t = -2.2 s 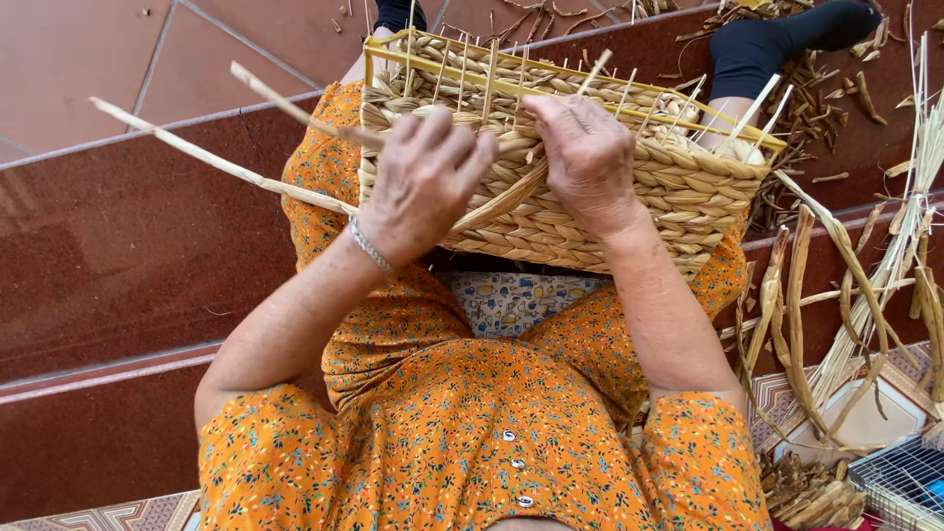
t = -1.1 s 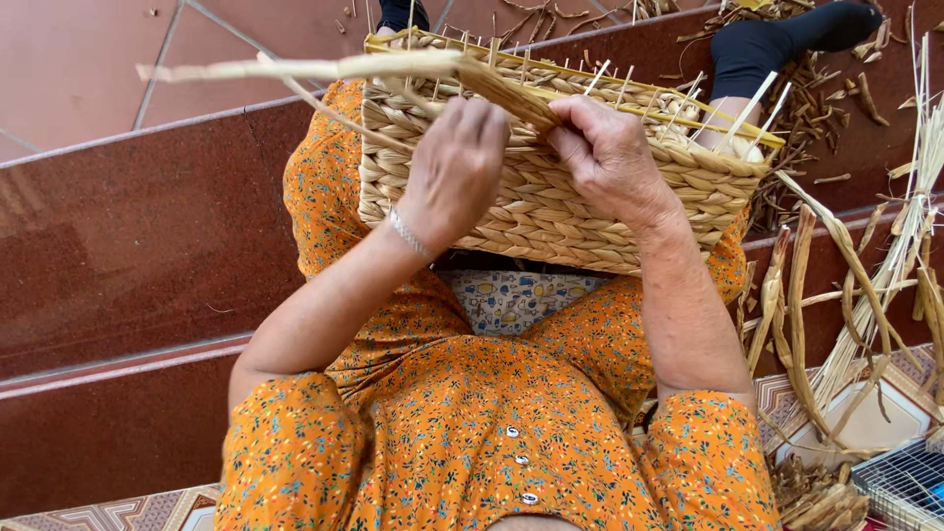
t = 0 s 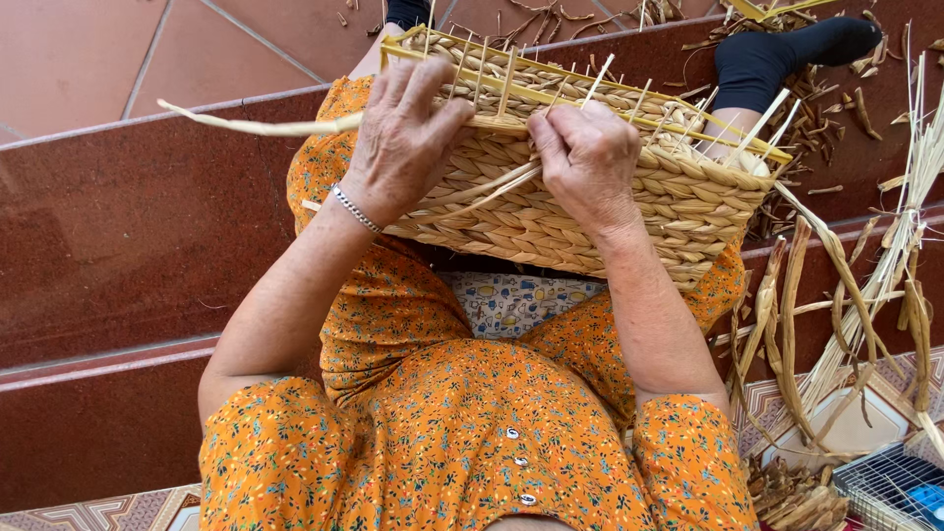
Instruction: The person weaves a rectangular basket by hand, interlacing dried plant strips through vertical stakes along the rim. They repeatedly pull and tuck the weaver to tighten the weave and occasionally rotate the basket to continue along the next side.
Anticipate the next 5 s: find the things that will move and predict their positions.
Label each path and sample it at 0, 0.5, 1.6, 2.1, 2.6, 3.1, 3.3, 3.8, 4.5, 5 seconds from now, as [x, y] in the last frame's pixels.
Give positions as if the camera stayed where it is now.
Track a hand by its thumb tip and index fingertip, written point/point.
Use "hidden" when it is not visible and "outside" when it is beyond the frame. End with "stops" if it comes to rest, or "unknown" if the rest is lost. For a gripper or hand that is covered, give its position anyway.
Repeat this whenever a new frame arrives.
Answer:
rectangular woven basket: [572, 174] [566, 168] [566, 166] [570, 169] [577, 165] [584, 160] [583, 153] [599, 147] [604, 145] [614, 157]
long tan dried plant strip: [336, 125] [288, 154] [292, 227] [381, 267] [416, 232] [430, 228] stops
short dried plant strip: [443, 211] [443, 211] [478, 50] [439, 64] [360, 128] [466, 103] [464, 96] [465, 123] [468, 130] [485, 124]
left hand: [464, 123]/[463, 108] [475, 162]/[451, 133] [520, 92]/[504, 93] [509, 138]/[516, 119] [456, 126]/[448, 125] [433, 105]/[390, 99] [428, 98]/[387, 97] [436, 126]/[398, 132] [447, 132]/[407, 136] [422, 121]/[387, 132]
right hand: [529, 110]/[538, 124] [532, 100]/[560, 101] [538, 120]/[535, 110] [516, 110]/[517, 103] [513, 91]/[527, 111] [766, 194]/[790, 185] [724, 197]/[744, 172] [693, 153]/[713, 135] [570, 122]/[573, 129] [561, 104]/[564, 104]

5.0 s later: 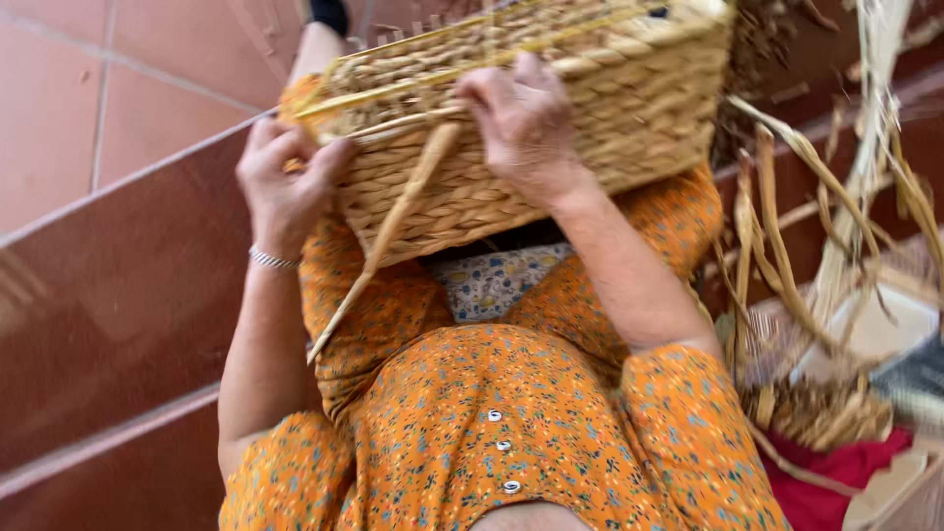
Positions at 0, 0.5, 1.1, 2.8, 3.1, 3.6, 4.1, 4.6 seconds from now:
rectangular woven basket: [524, 125] [471, 129] [484, 110] [522, 123] [519, 126] [505, 121] [518, 120] [537, 124]
long tan dried plant strip: [386, 236] [386, 236] [386, 236] [386, 236] [386, 236] [386, 236] [386, 236] [282, 274]
short dried plant strip: [391, 128] [314, 138] [332, 117] [345, 122] [342, 135] [305, 145] [314, 155] [328, 122]
pale dried plant strip: hidden [779, 265] [774, 260] hidden outside [270, 181] [279, 180] [295, 182]
left hand: [339, 142]/[309, 162] [269, 154]/[269, 169] [288, 143]/[277, 141] unknown
right hand: [458, 89]/[459, 87] [759, 167]/[763, 165] [714, 201]/[723, 201] [489, 164]/[482, 145] [452, 114]/[448, 89] [461, 147]/[463, 142] [456, 104]/[462, 97] [450, 107]/[430, 97]

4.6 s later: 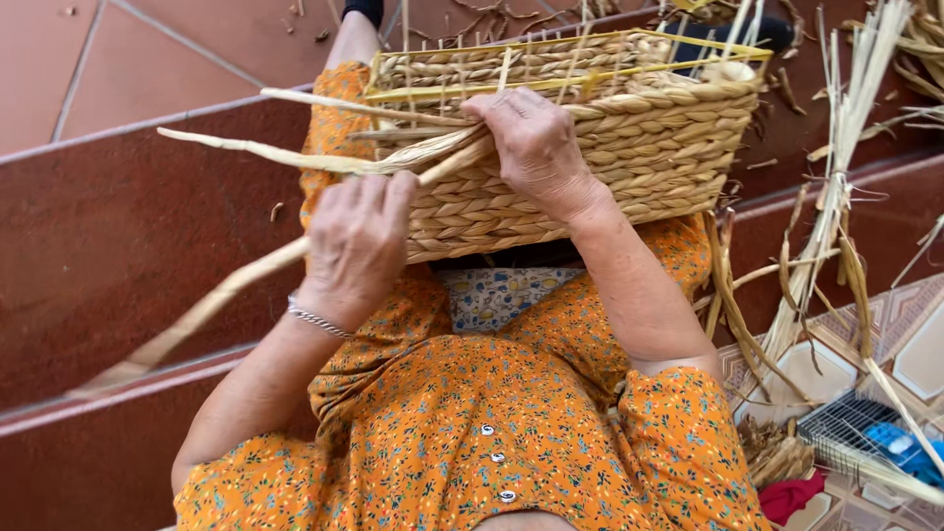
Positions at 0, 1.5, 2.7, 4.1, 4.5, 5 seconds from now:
rectangular woven basket: [568, 148] [567, 145] [568, 137] [547, 145] [556, 144] [541, 151]
long tan dried plant strip: [288, 254] [259, 219] [294, 201] [395, 275] [400, 275] [279, 186]
pale dried plant strip: [325, 162] [279, 198] [314, 242] [279, 168] [394, 161] [248, 189]
left hand: [400, 191]/[403, 180] [391, 170]/[381, 166] [422, 219]/[408, 204] [396, 155]/[362, 118] [386, 169]/[368, 166] [374, 152]/[367, 132]
right hand: [489, 118]/[473, 105] [472, 117]/[482, 126] [471, 104]/[477, 107] [444, 142]/[441, 131] [441, 116]/[457, 115] [438, 141]/[428, 119]

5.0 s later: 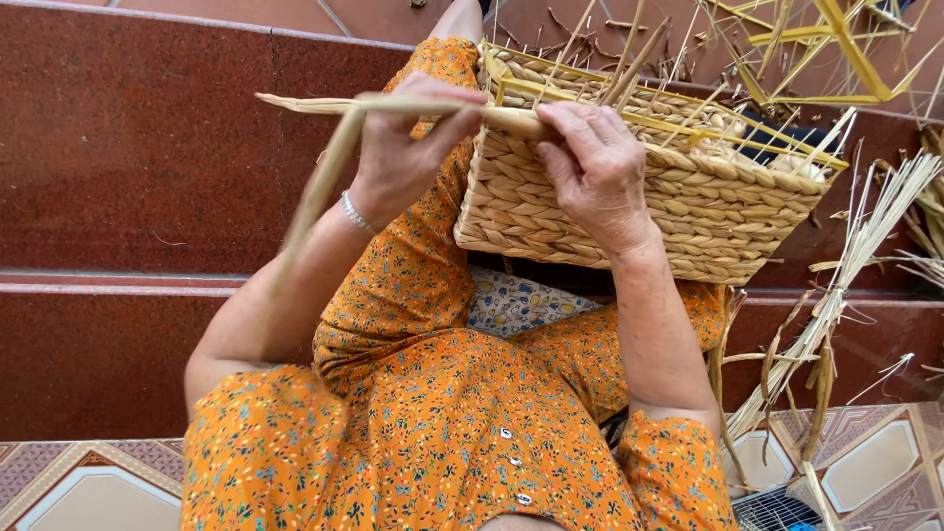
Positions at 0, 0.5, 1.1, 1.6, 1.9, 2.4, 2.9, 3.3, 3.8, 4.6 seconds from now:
long tan dried plant strip: [361, 115] [503, 32] [323, 60] [334, 114] [320, 124] [300, 140] [350, 147] [492, 138] [518, 148] [334, 142]
pale dried plant strip: [339, 106] [380, 114] [333, 173] [335, 169] [352, 165] [344, 166] [337, 174] [435, 193] [351, 215] [430, 187]
left hand: [478, 118]/[482, 95] [542, 100]/[528, 98] [491, 116]/[466, 101] [469, 129]/[461, 99] [467, 134]/[463, 98] [453, 123]/[443, 130] [464, 112]/[449, 95] [482, 144]/[482, 124] [518, 165]/[514, 133] [456, 128]/[447, 114]
right hand: [543, 130]/[545, 106] [559, 121]/[558, 107] [531, 113]/[538, 114] [541, 112]/[546, 90] [534, 126]/[529, 111] [533, 120]/[530, 116] [515, 127]/[520, 117] [522, 124]/[523, 121] [526, 128]/[524, 125] [532, 111]/[538, 106]

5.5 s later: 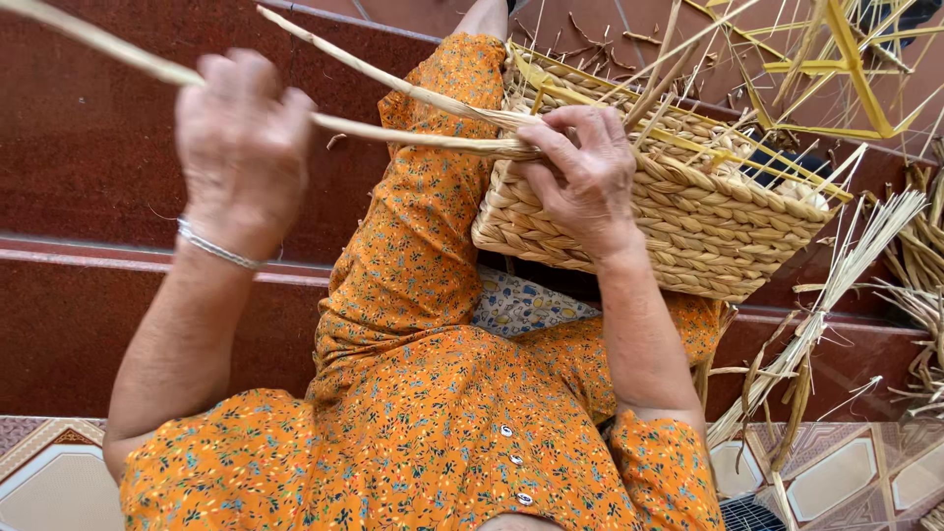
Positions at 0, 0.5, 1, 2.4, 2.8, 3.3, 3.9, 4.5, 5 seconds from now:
rectangular woven basket: [652, 177] [645, 180] [646, 184] [652, 174] [639, 185] [631, 178] [630, 184] [645, 193] [669, 206]
long tan dried plant strip: [317, 121] [524, 176] [507, 190] [414, 69] [481, 89] [358, 107] [338, 100] [551, 27] [820, 161]
pale dried plant strip: [398, 87] [361, 80] [337, 195] [415, 158] [401, 161] [403, 191] [326, 64] [476, 86] [583, 223]
left hand: [304, 111]/[295, 122] [541, 164]/[556, 130] [519, 105]/[531, 109] [309, 22]/[291, 14] [461, 64]/[459, 51] [480, 127]/[454, 130] [483, 96]/[465, 95] [443, 98]/[445, 75] [535, 179]/[535, 122]
right hand: [529, 154]/[530, 130] [526, 154]/[564, 151] [535, 151]/[550, 158] [558, 136]/[570, 127] [578, 128]/[580, 96] [521, 96]/[530, 73] [528, 95]/[526, 82] [585, 97]/[591, 65] [842, 271]/[880, 264]

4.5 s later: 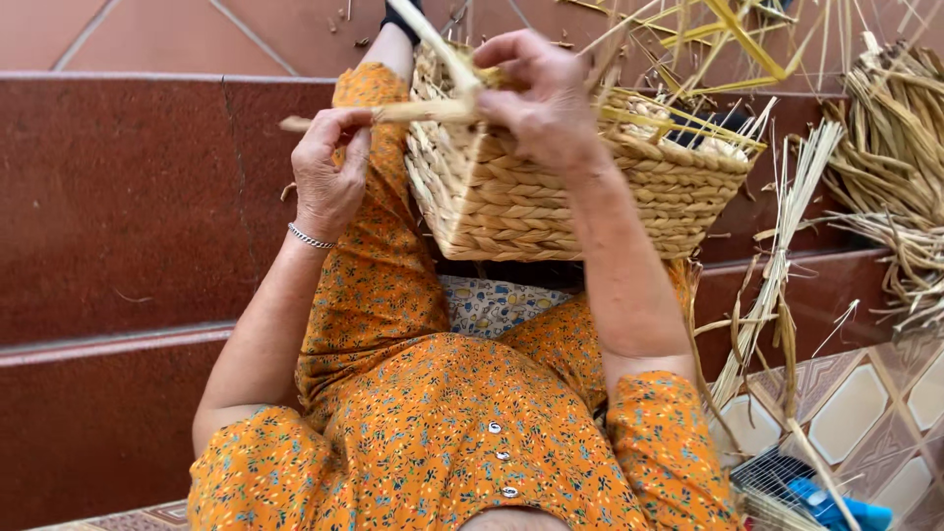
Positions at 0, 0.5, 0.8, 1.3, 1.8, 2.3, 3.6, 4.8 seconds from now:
rectangular woven basket: [568, 170] [595, 176] [610, 201] [628, 205] [613, 207] [602, 201] [622, 207] [629, 204]
long tan dried plant strip: [435, 41] [714, 99] [670, 124] [609, 108] [737, 194] [546, 163] [593, 171] [615, 204]
pale dried plant strip: [398, 112] [524, 212] [521, 285] [505, 290] [471, 326] [475, 338] [637, 254] [536, 221]
left hand: [365, 130]/[361, 109] [466, 182]/[457, 131] [521, 239]/[498, 161] [631, 225]/[663, 211] [700, 257]/[712, 246] [602, 213]/[622, 204] [660, 268]/[685, 262] [596, 236]/[606, 215]
right hand: [486, 96]/[482, 66] [769, 195]/[801, 179] [727, 237]/[737, 222] [721, 236]/[740, 229] [722, 230]/[727, 228] [703, 215]/[708, 218] [690, 223]/[700, 220] [680, 232]/[694, 219]

